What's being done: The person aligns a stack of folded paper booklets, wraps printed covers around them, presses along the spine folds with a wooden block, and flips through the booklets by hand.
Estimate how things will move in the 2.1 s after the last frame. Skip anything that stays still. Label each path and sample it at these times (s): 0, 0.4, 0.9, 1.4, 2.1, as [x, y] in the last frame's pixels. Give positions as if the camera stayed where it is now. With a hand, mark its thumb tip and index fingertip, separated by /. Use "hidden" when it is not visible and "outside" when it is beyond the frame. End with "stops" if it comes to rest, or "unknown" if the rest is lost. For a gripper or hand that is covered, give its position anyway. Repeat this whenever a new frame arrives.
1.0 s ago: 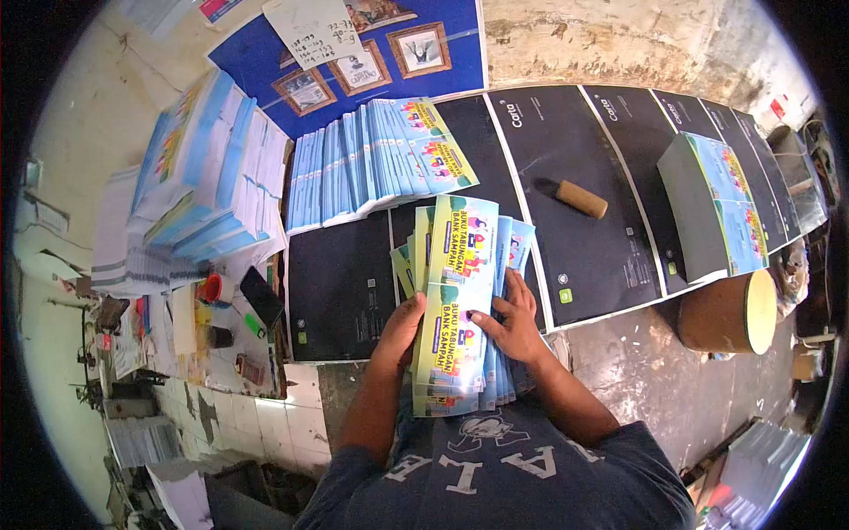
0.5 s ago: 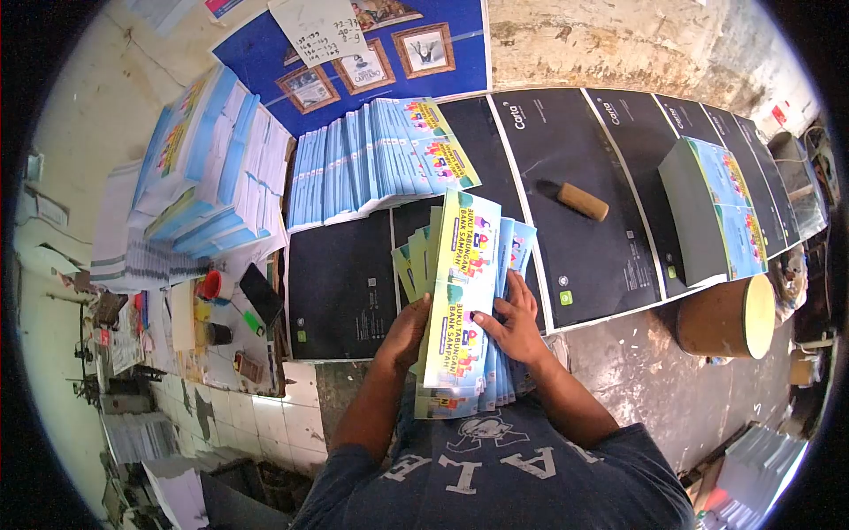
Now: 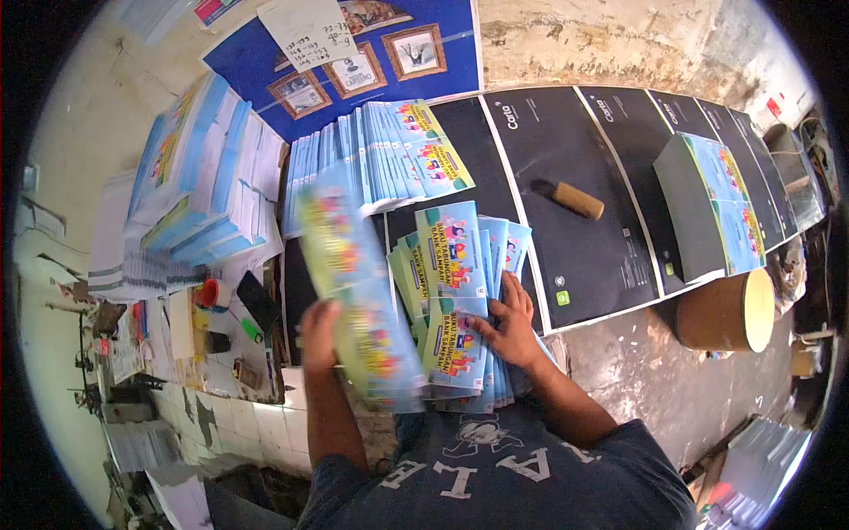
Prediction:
colorful printed booklet with cover: [356, 291] [445, 307] [452, 307] [433, 300] hidden
loose stack of folded blue booklets: [464, 299] [487, 296] [490, 297] [467, 295] [431, 300]
left hand: [337, 304]/[353, 306] [421, 305]/[425, 303] [428, 304]/[431, 304] [415, 301]/[392, 275] [430, 321]/[407, 287]
right hand: [471, 324]/[484, 311] [473, 319]/[481, 308] [466, 322]/[485, 310] [468, 324]/[500, 272] [412, 274]/[397, 245]

